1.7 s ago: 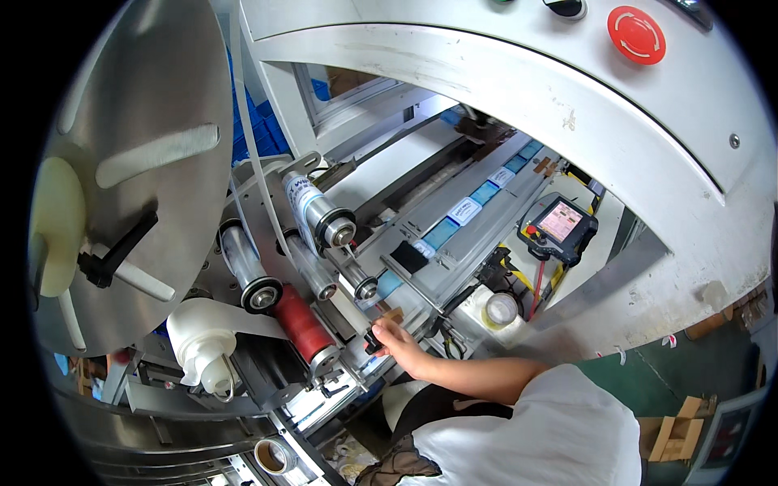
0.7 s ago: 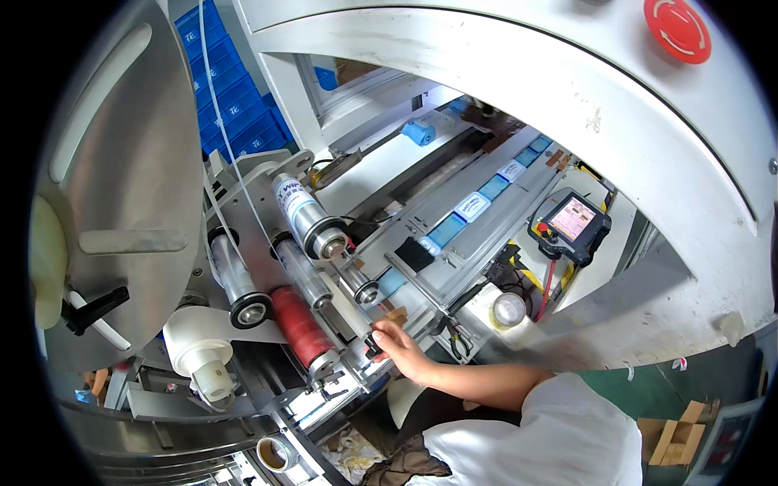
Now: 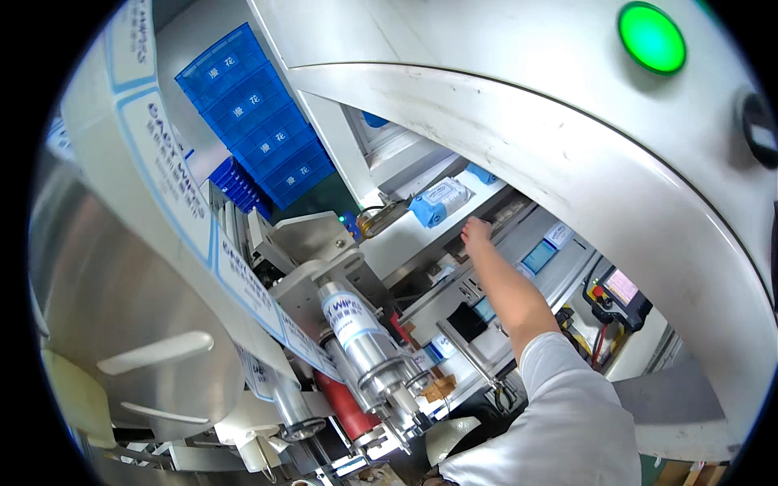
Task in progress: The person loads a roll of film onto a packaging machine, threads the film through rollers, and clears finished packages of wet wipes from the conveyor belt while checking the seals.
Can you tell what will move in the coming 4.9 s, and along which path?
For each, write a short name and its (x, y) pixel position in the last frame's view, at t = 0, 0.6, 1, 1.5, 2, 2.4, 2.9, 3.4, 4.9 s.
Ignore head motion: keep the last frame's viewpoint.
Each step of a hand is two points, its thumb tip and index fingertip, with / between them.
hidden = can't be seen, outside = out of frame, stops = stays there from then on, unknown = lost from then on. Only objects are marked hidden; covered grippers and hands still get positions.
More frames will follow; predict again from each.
blue and white wet wipes pack: hidden hidden hidden (464, 186) (447, 197) (510, 349) outside outside (446, 220)
left hand: outside outside outside outside outside (461, 434)/(463, 415) (387, 476)/(409, 458) outside outside
right hand: (468, 217)/(469, 217) (455, 215)/(462, 217) (475, 203)/(480, 202) (451, 208)/(460, 203) (459, 208)/(458, 208) (479, 409)/(483, 402) outside outside (434, 230)/(463, 218)

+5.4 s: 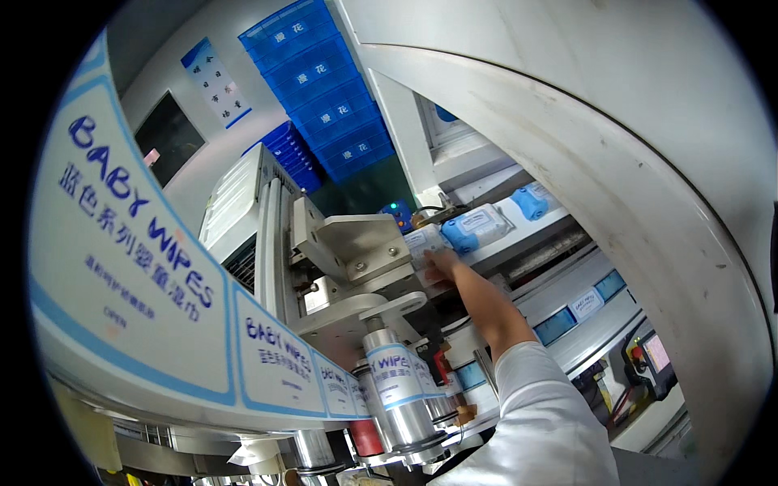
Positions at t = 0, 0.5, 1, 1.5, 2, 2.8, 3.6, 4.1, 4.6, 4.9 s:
blue and white wet wipes pack: (535, 199) (511, 212) (533, 271) outside outside outside (503, 224) (432, 245) hidden hidden
blue and white wet wipes pack: hidden hidden hidden hidden hidden hidden hidden (542, 198) (506, 214) (503, 228)
left hand: outside outside outside (401, 482)/(416, 475) outside outside outside outside outside outside
right hand: (423, 253)/(426, 260) (490, 232)/(494, 231) (501, 309)/(508, 312) outside outside outside (490, 232)/(518, 226) (441, 241)/(444, 253) (485, 228)/(488, 228) (499, 246)/(501, 247)

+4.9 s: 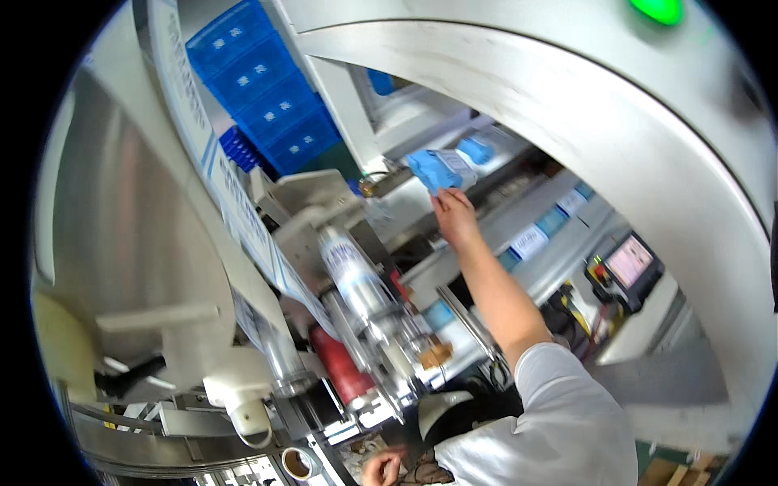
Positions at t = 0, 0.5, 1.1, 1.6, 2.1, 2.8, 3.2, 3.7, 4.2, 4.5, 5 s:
blue and white wet wipes pack: (440, 169) (472, 453) outside outside outside (426, 172) (380, 205) hidden hidden hidden hidden
left hand: (392, 457)/(393, 455) (417, 442)/(431, 406) (394, 450)/(423, 433) (364, 459)/(405, 439) (368, 461)/(387, 427) outside/(361, 481) outside outside outside stops
right hand: (442, 190)/(444, 191) (449, 479)/(446, 470) (470, 481)/(467, 466) (445, 475)/(453, 464) outside/(453, 464) (416, 179)/(448, 175) (388, 213)/(389, 220) (495, 330)/(484, 330) (426, 370)/(411, 379) (423, 374)/(407, 389) (424, 374)/(407, 391)

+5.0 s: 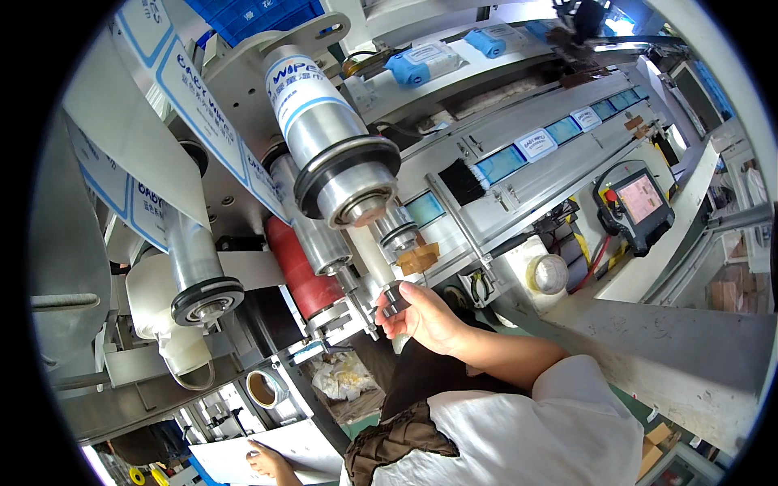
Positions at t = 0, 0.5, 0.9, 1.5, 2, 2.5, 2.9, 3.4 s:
right hand: (405, 282)/(383, 303) (397, 297)/(381, 305) (386, 307)/(386, 305) (383, 312)/(392, 307) (384, 309)/(388, 308) (406, 281)/(375, 305) (414, 274)/(379, 301) (412, 275)/(382, 307)

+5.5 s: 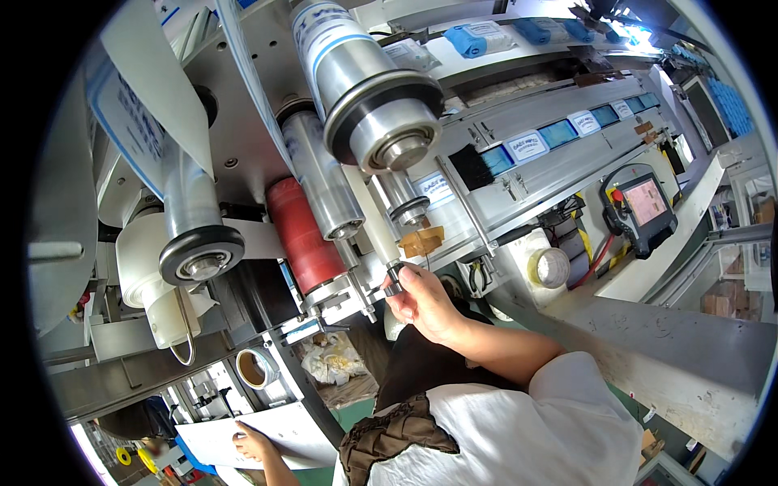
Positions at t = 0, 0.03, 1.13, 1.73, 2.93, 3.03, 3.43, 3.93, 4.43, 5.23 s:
right hand: (405, 269)/(387, 287) (404, 269)/(387, 286) (383, 293)/(411, 269) (385, 295)/(408, 269) (376, 290)/(405, 270) (378, 286)/(408, 268) (377, 288)/(407, 269) (379, 290)/(407, 271) (479, 71)/(482, 64) (434, 61)/(434, 61)

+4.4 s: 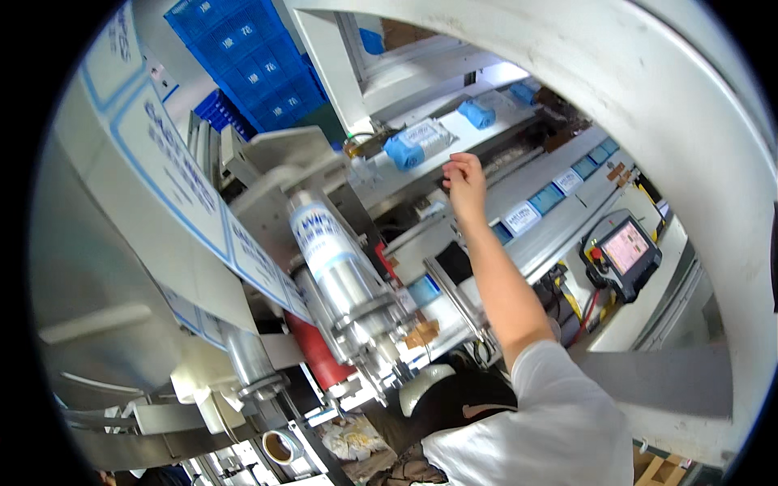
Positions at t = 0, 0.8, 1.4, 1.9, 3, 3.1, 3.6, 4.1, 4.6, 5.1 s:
blue and white wet wipes pack: hidden (431, 133) (411, 129) (440, 450) outside outside outside outside outside outside
white BABY WIPES sticker label: hidden (434, 127) (406, 132) (428, 467) outside outside outside outside outside outside
left hand: outside outside (300, 485)/outside outside outside outside outside outside outside outside
right hand: (449, 171)/(451, 162) (412, 156)/(412, 156) (443, 100)/(439, 95) (508, 441)/(501, 441) outside outside outside outside outside outside

